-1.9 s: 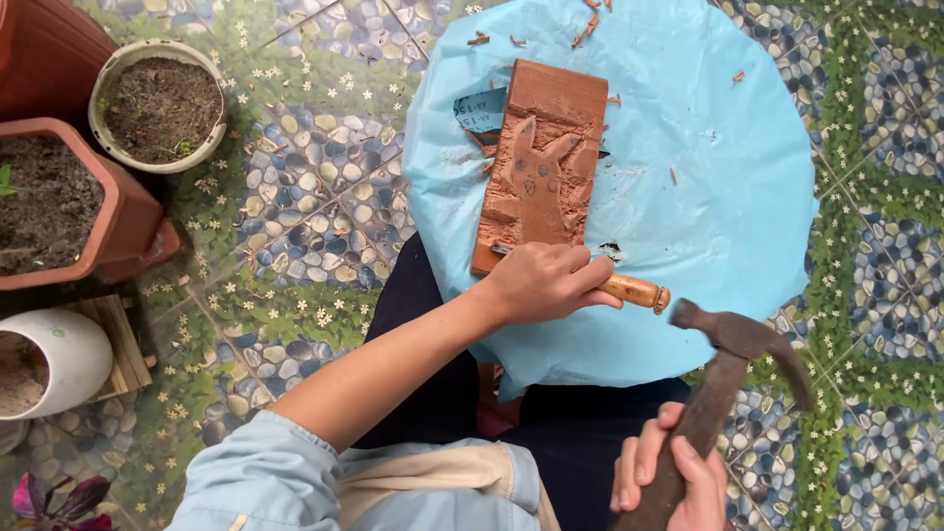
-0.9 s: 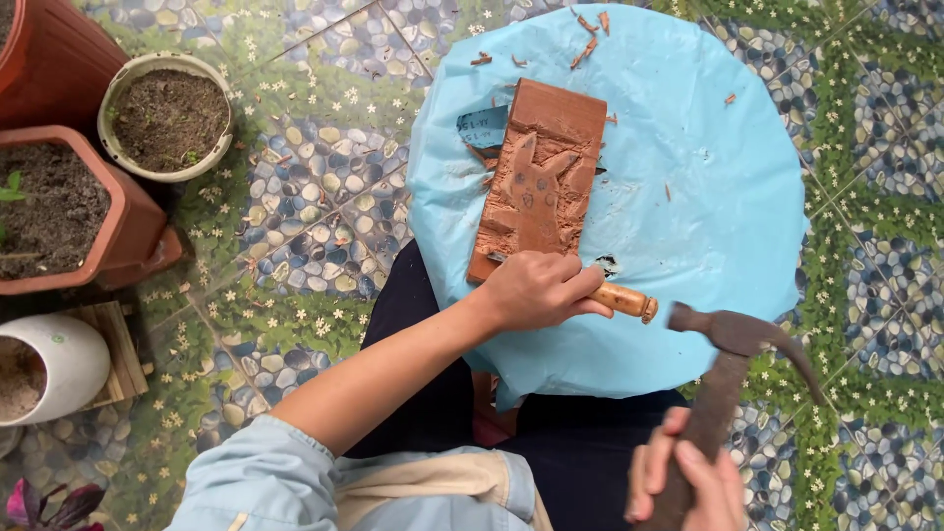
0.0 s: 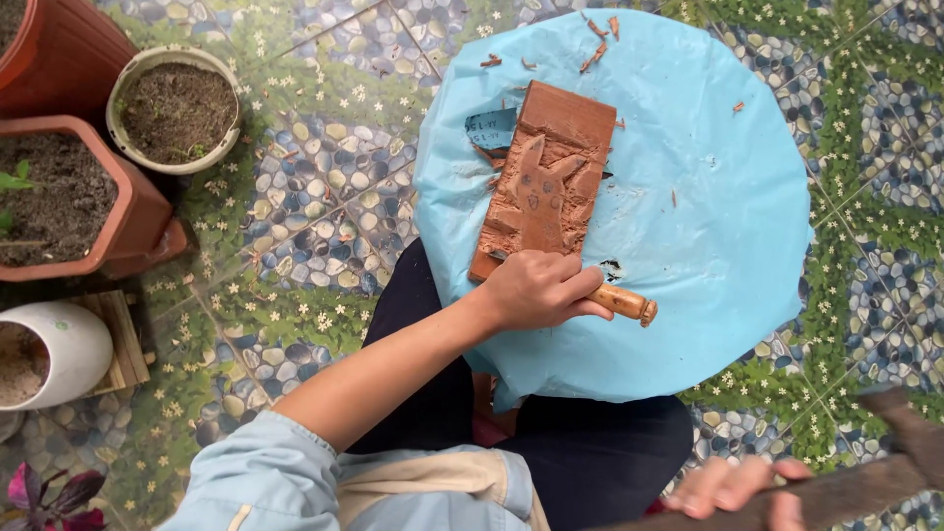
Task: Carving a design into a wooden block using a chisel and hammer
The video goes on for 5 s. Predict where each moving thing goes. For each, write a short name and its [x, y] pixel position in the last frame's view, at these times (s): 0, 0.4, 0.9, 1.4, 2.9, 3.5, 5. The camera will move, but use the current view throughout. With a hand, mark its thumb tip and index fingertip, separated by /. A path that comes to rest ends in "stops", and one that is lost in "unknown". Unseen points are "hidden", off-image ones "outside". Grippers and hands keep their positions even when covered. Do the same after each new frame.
claw hammer: [841, 490] [714, 409] [695, 407] [802, 454] [692, 409] [789, 464] [682, 483]
wooden-handled chisel: [580, 288] [577, 287] [573, 283] [570, 287] [564, 275] [518, 217] [550, 206]
carved wooden block: [544, 189] [544, 189] [544, 189] [544, 189] [544, 189] [544, 189] [592, 226]
left hand: [612, 317]/[580, 283] [610, 316]/[577, 284] [607, 313]/[573, 279] [605, 315]/[572, 283] [600, 304]/[567, 274] [538, 237]/[523, 204] [570, 224]/[575, 203]
right hand: [804, 525]/[783, 469] [666, 450]/[656, 417] [656, 460]/[645, 437] [753, 489]/[738, 455] [666, 440]/[647, 418] [761, 481]/[748, 461] [686, 472]/[680, 463]

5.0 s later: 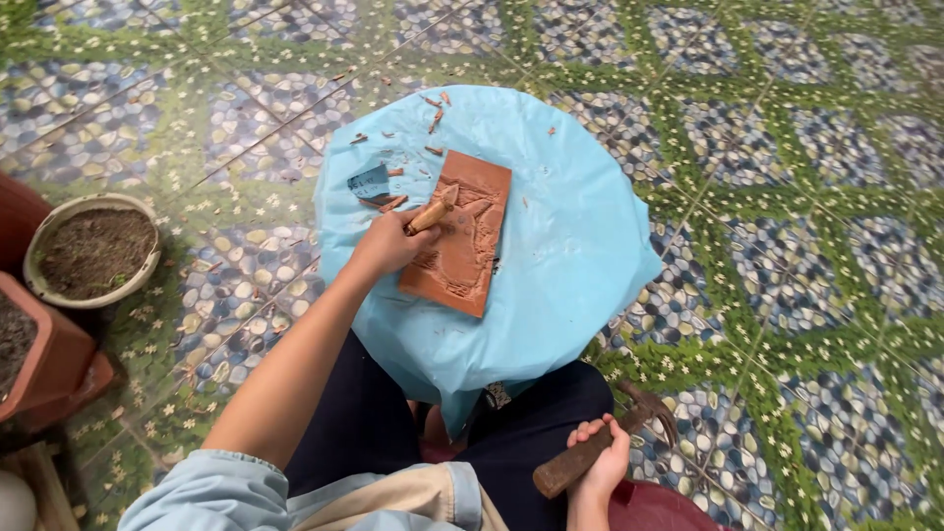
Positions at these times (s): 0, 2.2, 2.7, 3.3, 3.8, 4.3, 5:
claw hammer: [612, 435] [678, 392] [661, 390] [684, 383] [710, 389] [692, 400] [645, 370]
wooden-handled chisel: [417, 224] [501, 317] [479, 291] [495, 280] [499, 282] [493, 294] [498, 287]
left hand: [435, 232]/[438, 219] [510, 331]/[521, 308] [525, 298]/[486, 296] [541, 307]/[505, 276] [531, 302]/[523, 281] [523, 314]/[522, 285] [529, 303]/[501, 288]
right hand: [612, 424]/[605, 419] [658, 381]/[653, 385] [638, 377]/[635, 380] [640, 401]/[638, 386] [655, 426]/[650, 407] [650, 418]/[649, 402] [597, 411]/[588, 402]

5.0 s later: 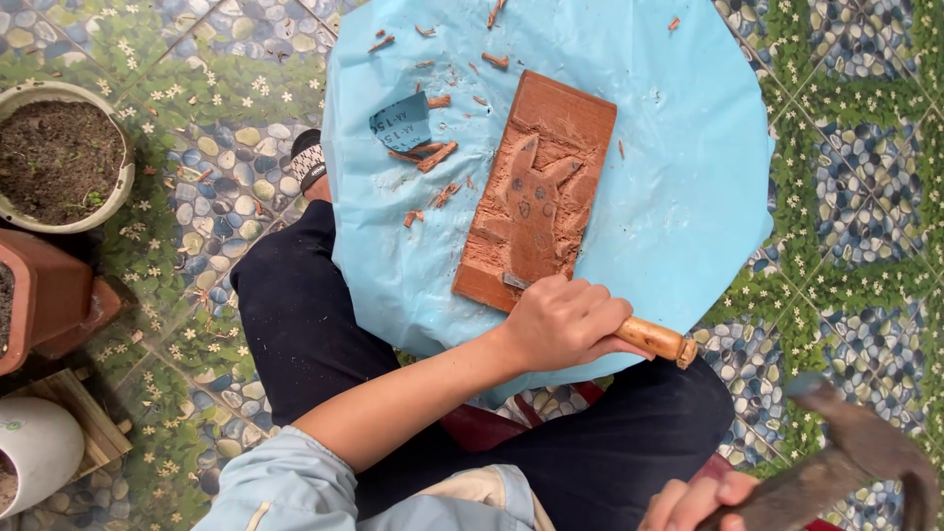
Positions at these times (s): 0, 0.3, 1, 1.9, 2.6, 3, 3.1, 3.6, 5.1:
claw hammer: [811, 479] [797, 472] [773, 442] [810, 436] [741, 403] [802, 409] [782, 409] [824, 424] [733, 402]
wooden-handled chisel: [602, 319] [603, 315] [603, 310] [598, 301] [594, 296] [595, 294] [593, 292] [592, 286] [573, 285]
left hand: [651, 357]/[606, 319] [656, 357]/[598, 319] [638, 336]/[602, 307] [637, 325]/[599, 299] [634, 320]/[590, 295] [633, 321]/[593, 294] [633, 319]/[593, 293] [631, 310]/[592, 289] [623, 311]/[579, 295]
right hand: [731, 517]/[715, 494] [718, 507]/[704, 482] [730, 469]/[714, 446] [768, 456]/[747, 432] [728, 449]/[705, 431] [766, 436]/[741, 420] [742, 438]/[714, 420] [774, 443]/[748, 422] [715, 424]/[688, 409]

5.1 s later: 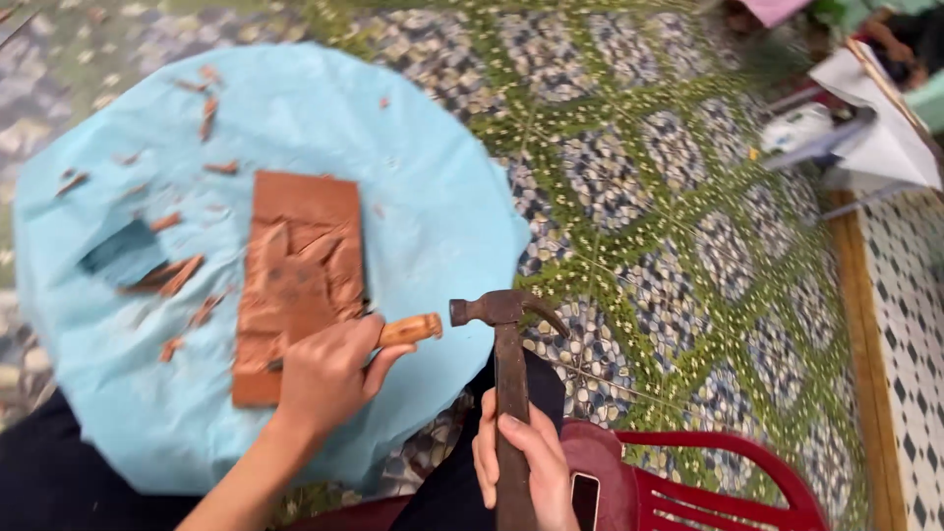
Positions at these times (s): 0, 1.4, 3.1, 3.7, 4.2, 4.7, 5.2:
claw hammer: [510, 383] [536, 384] [540, 429] [539, 415] [536, 413] [537, 397] [536, 405]
wooden-handled chisel: [361, 342] [357, 344] hidden [207, 430] [425, 409] [401, 377] [381, 372]
right hand: [503, 409]/[484, 406] [518, 420]/[498, 413] [536, 421]/[523, 416] [533, 417]/[519, 411] [533, 417]/[522, 428] [532, 409]/[518, 405] [530, 411]/[517, 408]

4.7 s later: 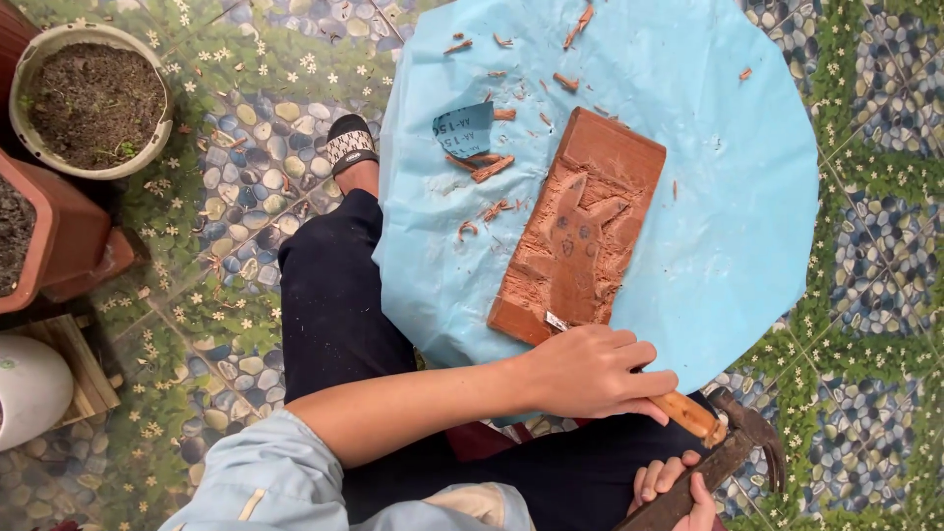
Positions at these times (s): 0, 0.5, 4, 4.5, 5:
claw hammer: [712, 466] [711, 474] hidden [770, 479] [750, 467]
wooden-handled chisel: [639, 378] [621, 360] [630, 347] [624, 346] [620, 340]
left hand: [668, 418]/[651, 382] [650, 400]/[635, 362] [670, 381]/[656, 344] [667, 379]/[638, 340] [663, 374]/[639, 333]

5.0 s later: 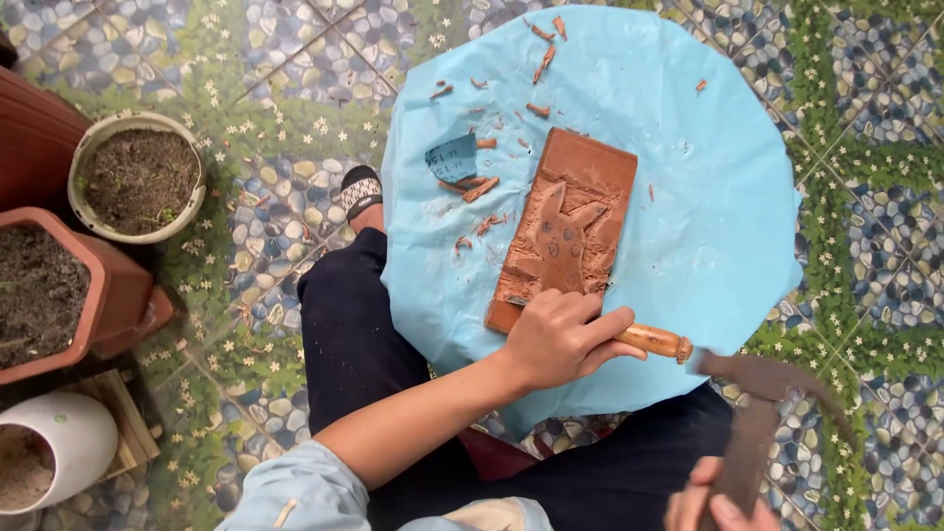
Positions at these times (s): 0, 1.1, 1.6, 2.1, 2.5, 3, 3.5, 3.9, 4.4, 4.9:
claw hammer: [749, 440] [740, 435] [807, 467] [763, 430] [808, 454] [796, 446] [840, 484] [831, 479] [804, 475] [760, 452]
wooden-handled chisel: [602, 326] [598, 321] [597, 319] [594, 313] [594, 314] [602, 341] [630, 358] [626, 345] [618, 338] [609, 335]
left hand: [643, 351]/[619, 317] [642, 345]/[614, 313] [644, 340]/[611, 315] [637, 335]/[610, 310] [637, 333]/[608, 309] [645, 374]/[618, 334] [665, 388]/[661, 350] [659, 370]/[648, 337] [655, 361]/[636, 332] [648, 360]/[624, 330]
right hand: [721, 502]/[695, 473] [708, 479]/[684, 461] [769, 481]/[746, 459] [745, 476]/[715, 446] [788, 469]/[764, 448] [775, 480]/[750, 456] [812, 519]/[795, 497] [802, 515]/[781, 486] [772, 527]/[747, 487] [730, 506]/[708, 481]

